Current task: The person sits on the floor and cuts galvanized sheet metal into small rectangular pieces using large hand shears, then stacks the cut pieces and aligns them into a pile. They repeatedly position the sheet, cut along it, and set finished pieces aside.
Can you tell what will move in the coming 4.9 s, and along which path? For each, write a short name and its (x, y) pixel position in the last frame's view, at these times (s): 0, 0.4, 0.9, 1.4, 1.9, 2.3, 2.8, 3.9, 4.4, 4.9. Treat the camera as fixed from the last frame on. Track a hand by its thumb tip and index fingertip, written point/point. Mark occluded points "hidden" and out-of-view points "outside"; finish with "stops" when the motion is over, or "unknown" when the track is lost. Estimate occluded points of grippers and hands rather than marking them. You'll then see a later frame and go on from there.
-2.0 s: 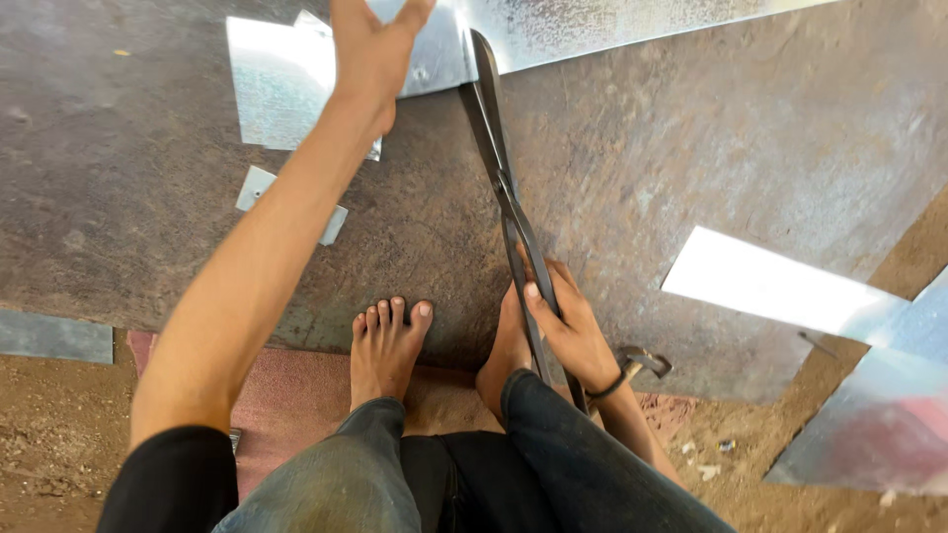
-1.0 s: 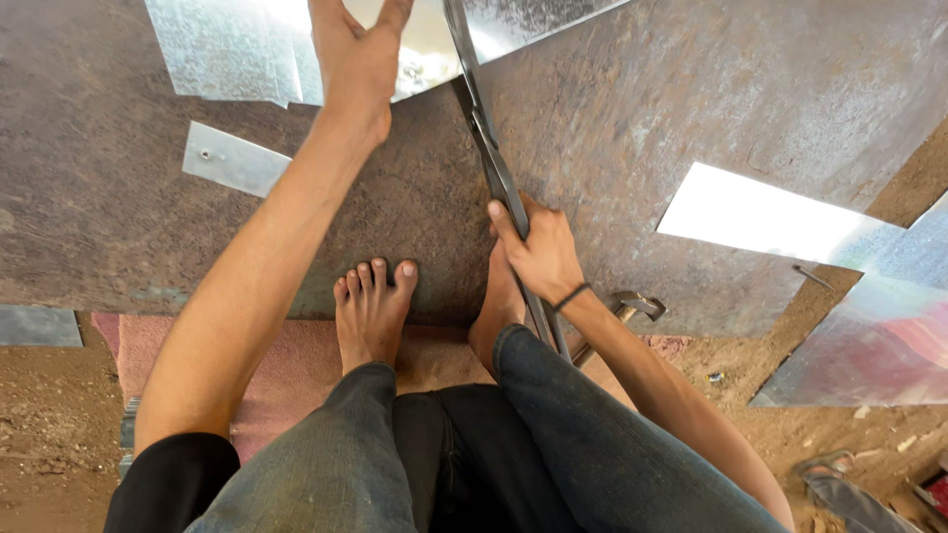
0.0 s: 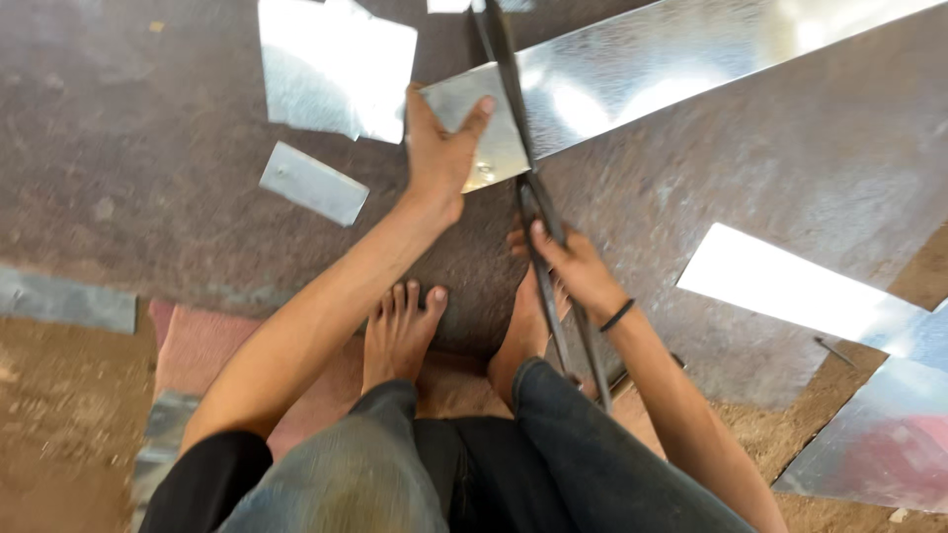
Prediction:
large metal hand shears: (530, 178) (525, 185) (493, 175) (493, 175) (508, 187) (519, 172) (521, 156) (517, 171) (521, 174) (531, 182)
long galvanized metal strip: (711, 52) (722, 47) (728, 32) (677, 49) (697, 45) (695, 13) (614, 18) hidden (614, 78) (625, 88)
small metal template plate with punched hole: (477, 130) (475, 135) (282, 71) (342, 122) (451, 134) (427, 17) (451, 35) hidden (463, 113) (479, 160)
left hand: (487, 87)/(422, 66) (482, 104)/(444, 92) (300, 52)/(229, 8) (339, 94)/(313, 91) (469, 107)/(433, 105) outside outside unknown
right hand: (535, 225)/(517, 225) (519, 221)/(532, 229) (535, 166)/(537, 44) (452, 100)/(456, 24) (500, 255)/(555, 218) (542, 260)/(552, 239) (547, 254)/(536, 227) (522, 224)/(516, 236) stops

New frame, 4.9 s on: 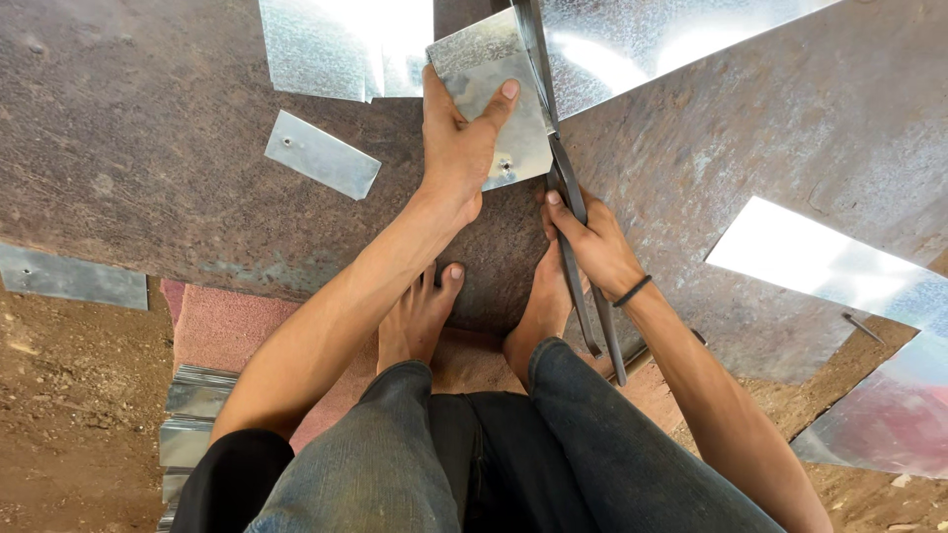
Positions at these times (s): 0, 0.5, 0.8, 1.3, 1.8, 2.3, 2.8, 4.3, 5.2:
large metal hand shears: (555, 148) (560, 151) (550, 145) (487, 142) (487, 142) (527, 181) (518, 163) (545, 159) (546, 153)
long galvanized metal strip: (667, 37) (693, 32) (730, 10) outside (667, 14) (719, 18) outside outside (611, 10)
small metal template plate with punched hole: (498, 121) (501, 135) (487, 123) (275, 17) (356, 81) (436, 150) (448, 107) outside (484, 51)
left hand: (512, 85)/(437, 59) (514, 102)/(461, 74) (496, 81)/(460, 48) (305, 27)/outside (340, 40)/(321, 20) (451, 118)/(420, 107) (461, 76)/(420, 52) outside (473, 3)/(442, 25)
right hand: (550, 195)/(539, 205) (558, 193)/(547, 207) (542, 197)/(558, 198) (558, 117)/outside outside (527, 223)/(584, 184) (550, 252)/(577, 227) (562, 226)/(562, 213) (551, 213)/(546, 182)

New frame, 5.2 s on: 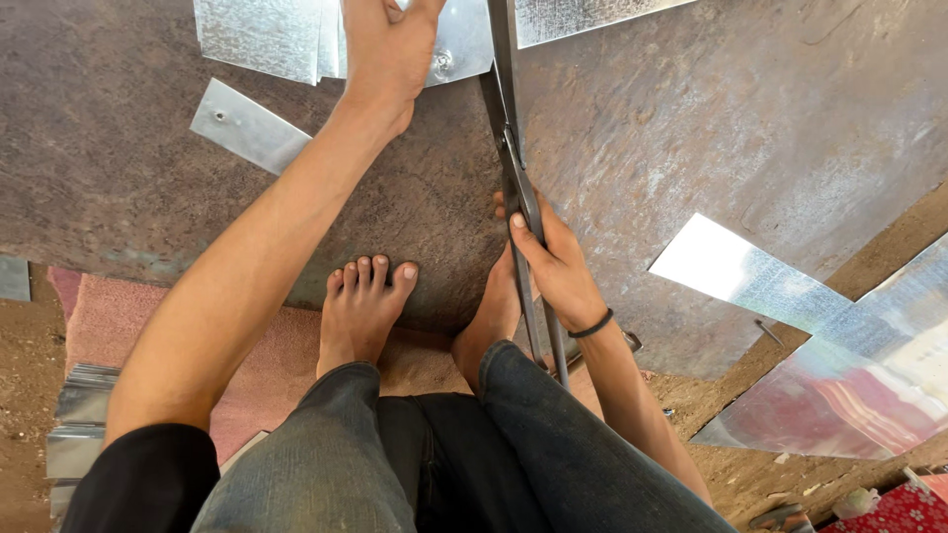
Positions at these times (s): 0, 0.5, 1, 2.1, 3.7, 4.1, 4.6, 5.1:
large metal hand shears: (511, 155) (507, 157) (497, 146) (476, 137) (493, 153) (496, 142) (498, 143) (492, 135)
long galvanized metal strip: (585, 15) (541, 35) (546, 27) (699, 12) hidden hidden hidden (524, 26)
small metal template plate with punched hole: (452, 37) (450, 44) (442, 35) outside hidden hidden hidden (436, 31)
left hand: outside/(408, 1) outside/(393, 6) outside outside unknown
right hand: (512, 218)/(508, 184) (505, 193)/(498, 212) (499, 192)/(498, 199) (531, 93)/outside (511, 254)/(507, 238) (516, 248)/(509, 229) (505, 232)/(488, 222) (500, 216)/(487, 227)

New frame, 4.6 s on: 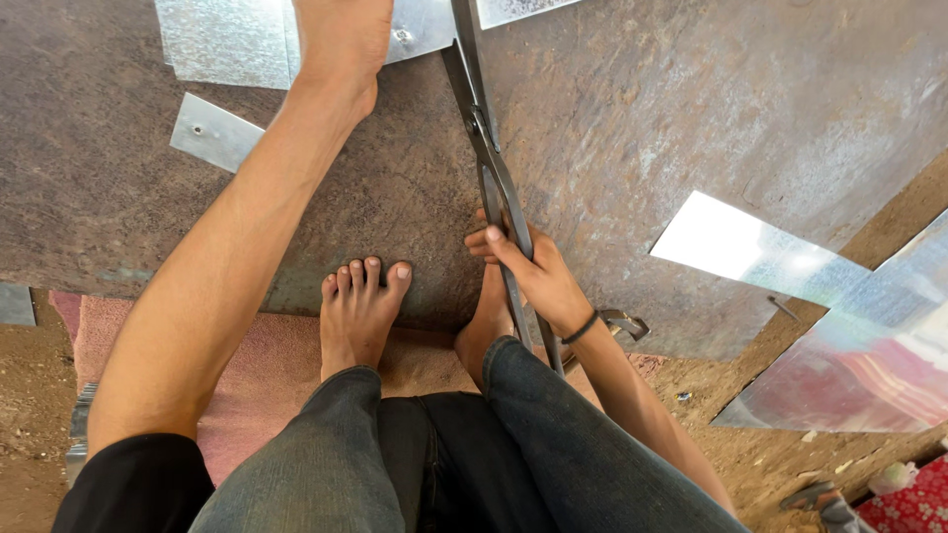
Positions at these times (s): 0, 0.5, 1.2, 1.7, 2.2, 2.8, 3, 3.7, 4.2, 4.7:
large metal hand shears: (483, 136) (477, 129) (452, 128) (452, 110) (452, 110) (477, 141) (479, 158) stops
long galvanized metal strip: hidden (498, 14) (568, 25) outside (567, 29) (564, 3) (559, 7) (539, 20) (535, 27) (476, 56)
small metal template plate with punched hole: hidden (411, 28) outside (201, 9) (335, 129) (393, 23) (398, 30) (418, 55) (423, 55) (418, 71)
right hand: (496, 226)/(480, 217) (491, 210)/(480, 223) (487, 205)/(507, 188) outside (460, 142)/(494, 92) (511, 229)/(522, 188) (512, 253)/(519, 210) (513, 249)/(511, 222) (495, 234)/(501, 227) (490, 208)/(493, 225)

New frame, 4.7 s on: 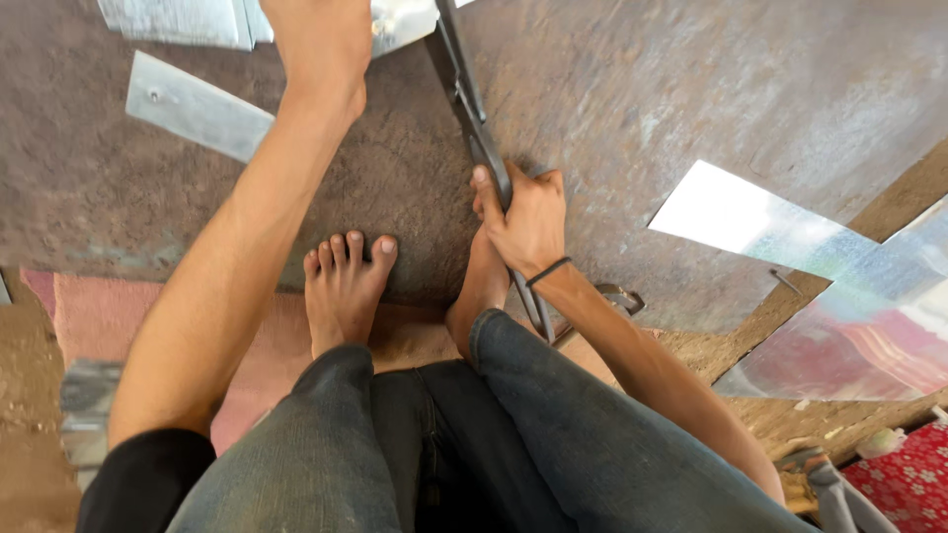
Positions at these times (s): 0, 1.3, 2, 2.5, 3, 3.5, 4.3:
large metal hand shears: (471, 118) (475, 83) (471, 99) (442, 118) stops
long galvanized metal strip: (462, 3) outside outside outside outside outside outside
small metal template plate with punched hole: (400, 22) (388, 4) (408, 31) outside (236, 3) (336, 73) (344, 69)
left hand: outside outside outside outside outside (343, 32)/(302, 17) (345, 23)/(309, 3)
right hand: (480, 175)/(484, 193) (483, 183)/(485, 125) (484, 152)/(489, 165) (496, 84)/(522, 35) outside (439, 80)/outside (390, 141)/(387, 73)

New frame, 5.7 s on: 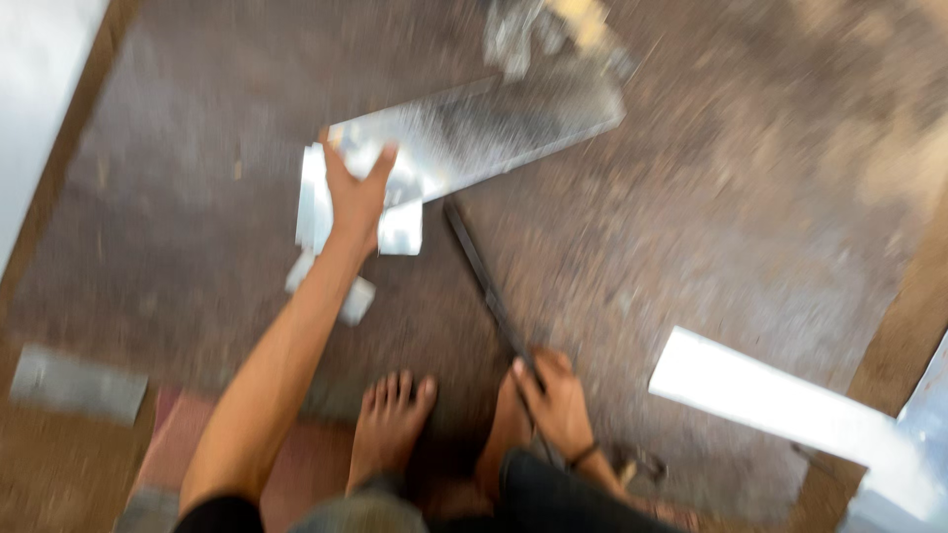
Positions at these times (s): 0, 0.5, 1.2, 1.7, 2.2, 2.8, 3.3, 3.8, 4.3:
large metal hand shears: (496, 308) (495, 303) (504, 305) (500, 304) (500, 301) (500, 305) (468, 300) stops
long galvanized metal strip: (481, 133) (519, 178) (547, 210) (515, 229) (514, 226) (547, 244) (566, 222) (569, 223) (494, 263)
small metal template plate with punched hole: (370, 170) (426, 216) (448, 229) (449, 236) (445, 233) (453, 261) (325, 224) (340, 258) (367, 300)
left hand: (395, 144)/(331, 119) (438, 198)/(374, 181) (455, 210)/(412, 187) (449, 212)/(418, 224) (441, 212)/(405, 198) (462, 247)/(418, 228) (344, 209)/(295, 183) (350, 239)/(323, 231) (383, 280)/(352, 276)
right hand: (516, 363)/(528, 353) (519, 365)/(522, 363) (514, 377)/(527, 369) (499, 351)/(502, 346) (501, 337)/(504, 351) (499, 338)/(505, 351) (501, 292)/(525, 259) (532, 184)/(531, 165) (440, 299)/(447, 255)

